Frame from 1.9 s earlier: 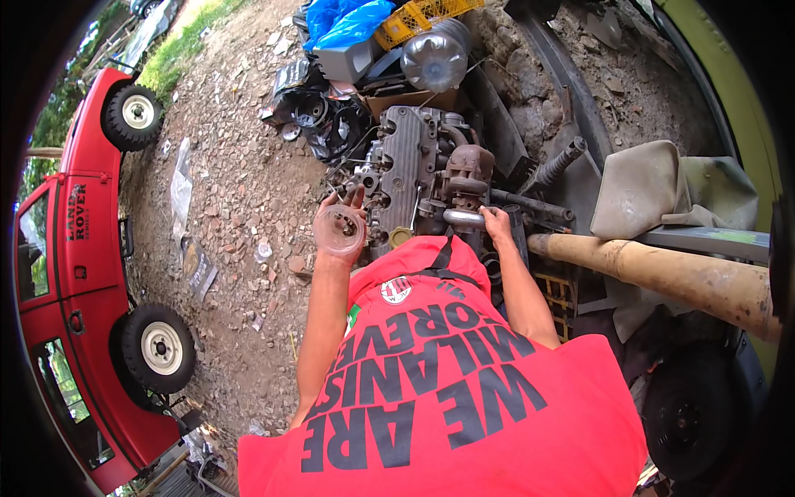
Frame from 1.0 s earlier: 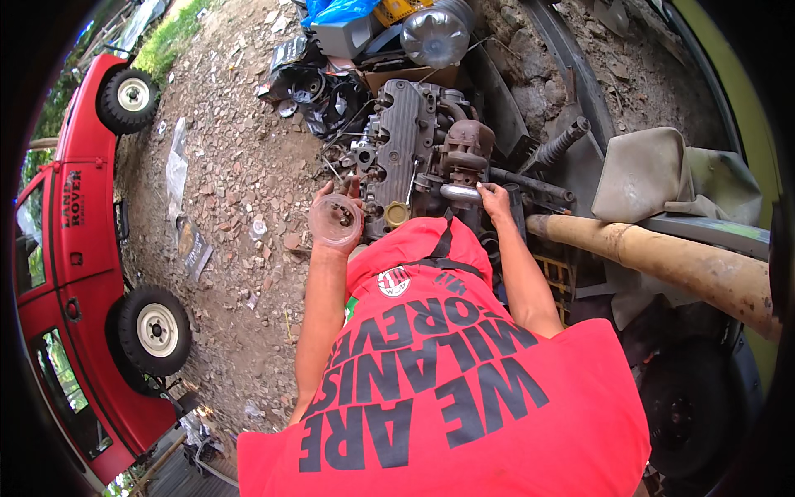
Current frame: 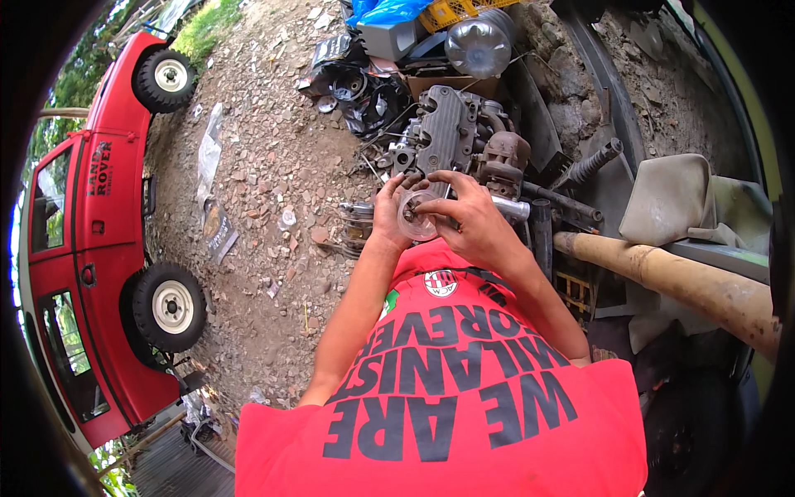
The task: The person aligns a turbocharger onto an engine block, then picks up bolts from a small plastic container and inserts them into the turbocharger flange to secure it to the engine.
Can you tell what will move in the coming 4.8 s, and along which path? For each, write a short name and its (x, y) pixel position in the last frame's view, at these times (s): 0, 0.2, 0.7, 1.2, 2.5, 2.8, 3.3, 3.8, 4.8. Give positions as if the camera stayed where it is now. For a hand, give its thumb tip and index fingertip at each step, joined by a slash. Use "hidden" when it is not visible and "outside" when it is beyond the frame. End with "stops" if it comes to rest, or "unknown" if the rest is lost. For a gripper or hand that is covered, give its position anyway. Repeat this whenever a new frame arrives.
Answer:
clear plastic cup: (419, 215) (419, 216) (426, 225) (420, 228) (422, 237) (418, 235) (411, 224) (387, 219) (359, 213)
small metal bolt: hidden hidden hidden (462, 209) hidden hidden hidden (431, 195) (410, 183)
left hand: (398, 177)/(418, 177) (406, 181)/(423, 182) (415, 198)/(427, 199) (401, 204)/(410, 203) (418, 212)/(427, 212) (413, 210)/(425, 211) (410, 205)/(423, 206) (391, 190)/(399, 197) (364, 174)/(375, 183)
right hand: (437, 223)/(428, 210) (428, 227)/(421, 214) (431, 235)/(425, 220) (471, 209)/(458, 205) (435, 250)/(441, 251) (434, 251)/(440, 249) (415, 236)/(416, 233) (420, 193)/(424, 196) (413, 179)/(415, 170)

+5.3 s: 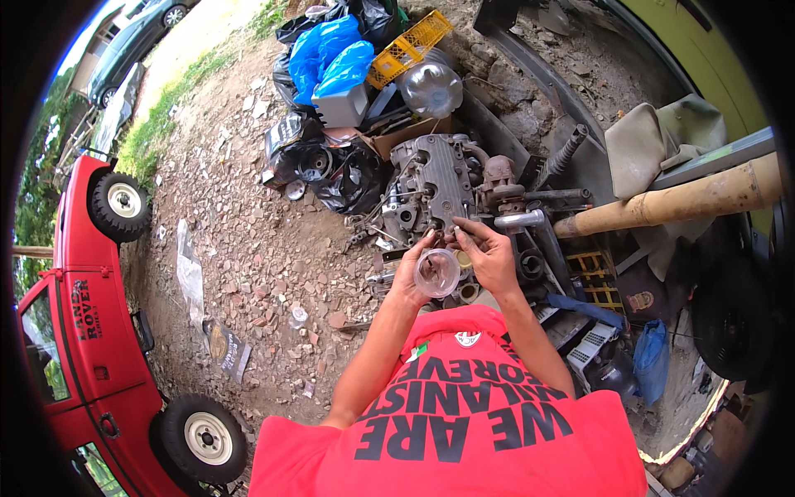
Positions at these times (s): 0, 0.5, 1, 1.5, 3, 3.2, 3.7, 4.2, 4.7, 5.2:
clear plastic cup: (436, 272) (450, 277) (442, 277) (443, 282) (469, 283) (463, 281) (453, 273) (456, 262) (461, 270) (462, 275)
small metal bolt: (451, 234) (462, 235) (443, 233) (455, 234) (497, 221) (498, 219) hidden hidden hidden hidden
left hand: (430, 232)/(440, 234) (448, 232)/(454, 236) (436, 236)/(439, 226) (437, 240)/(441, 226) (448, 251)/(454, 247) (440, 250)/(446, 245) (429, 242)/(436, 237) (432, 231)/(436, 230) (437, 240)/(442, 238) (439, 245)/(444, 243)
right hand: (457, 236)/(455, 221) (465, 246)/(470, 234) (449, 242)/(452, 231) (463, 239)/(459, 228) (500, 220)/(497, 215) stops

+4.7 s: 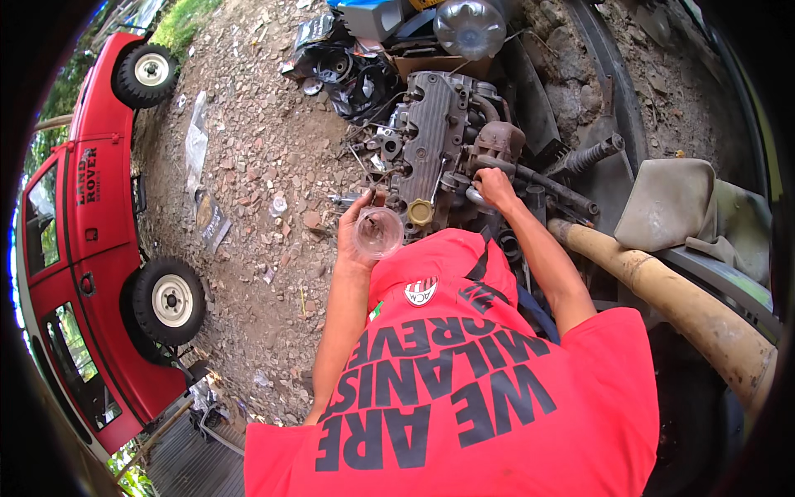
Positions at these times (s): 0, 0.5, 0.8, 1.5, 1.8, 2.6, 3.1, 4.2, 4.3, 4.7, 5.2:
clear plastic cup: (378, 232) (378, 237) (377, 248) (379, 253) (375, 242) (364, 222) (372, 217) stops
left hand: (364, 193)/(371, 193) (367, 198)/(373, 198) (365, 209)/(372, 208) (368, 216)/(374, 214) (361, 206)/(368, 204) (348, 188)/(354, 187) (357, 182)/(361, 183) (361, 179)/(366, 182) stops

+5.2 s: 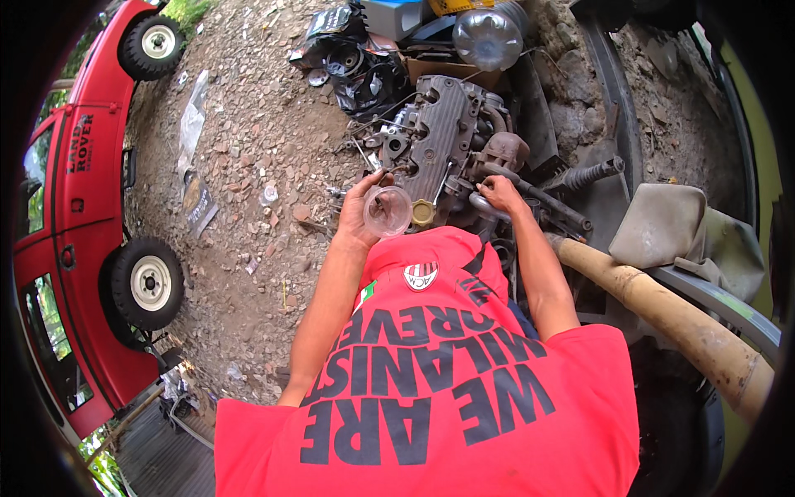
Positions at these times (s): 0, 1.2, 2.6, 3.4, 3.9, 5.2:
right hand: (478, 188)/(483, 187) (477, 189)/(484, 188) (477, 189)/(483, 188) (475, 189)/(484, 189) (480, 190)/(484, 188) (477, 209)/(480, 183)

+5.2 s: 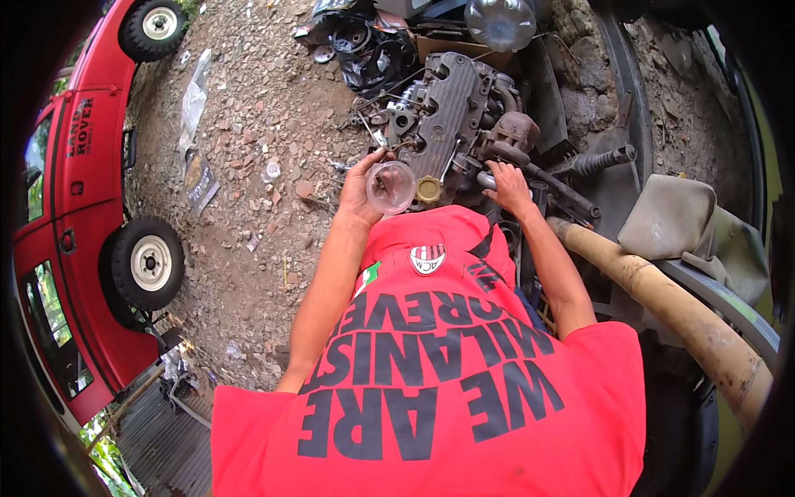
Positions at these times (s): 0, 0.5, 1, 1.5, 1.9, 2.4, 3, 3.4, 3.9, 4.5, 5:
clear plastic cup: (390, 186) (398, 189) (385, 197) (386, 194) (391, 193) (401, 181) (403, 197) (409, 212) (424, 219) (437, 188) (433, 176)
left hand: (379, 149)/(388, 155) (388, 151)/(396, 157) (371, 161)/(379, 164) (372, 159)/(381, 164) (376, 158)/(384, 162) (384, 156)/(397, 153) (404, 169)/(414, 174) (416, 190)/(425, 196) (428, 196)/(439, 199) (433, 159)/(442, 165) (435, 143)/(442, 149)
right hand: (488, 189)/(491, 162) (498, 172)/(499, 161) (491, 173)/(490, 168) (487, 171)/(490, 168) (491, 166)/(496, 165) (425, 196)/(421, 181) (408, 204)/(408, 199) (411, 216)/(415, 210) (417, 216)/(428, 210) (441, 197)/(453, 187) (488, 194)/(491, 185)

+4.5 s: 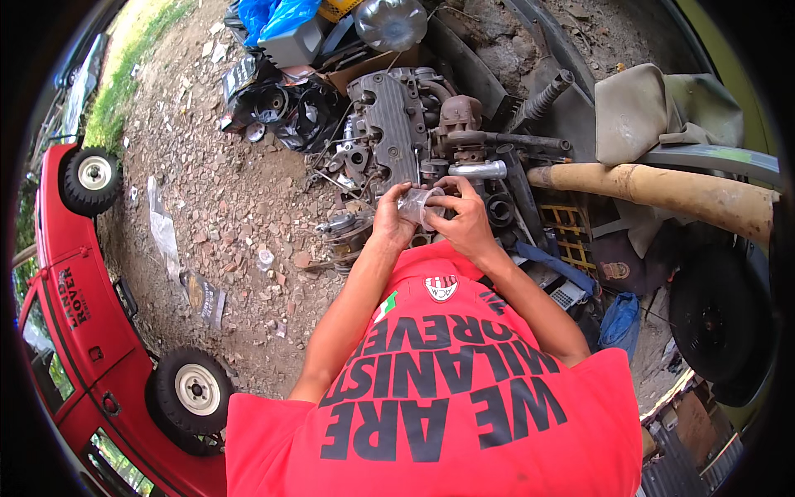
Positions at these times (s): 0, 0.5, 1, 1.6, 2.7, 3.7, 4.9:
clear plastic cup: (420, 206) (411, 199) (417, 216) (451, 225) stops
small metal bolt: hidden (457, 187) (508, 161) (503, 159) (476, 161) stops
left hand: (403, 183)/(414, 184) (398, 169)/(407, 171) (402, 188)/(413, 192) (440, 200)/(448, 203) stops
right hand: (429, 214)/(433, 199) (467, 192)/(466, 183) (517, 165)/(506, 163) (508, 154)/(503, 155) (480, 161)/(477, 163) stops

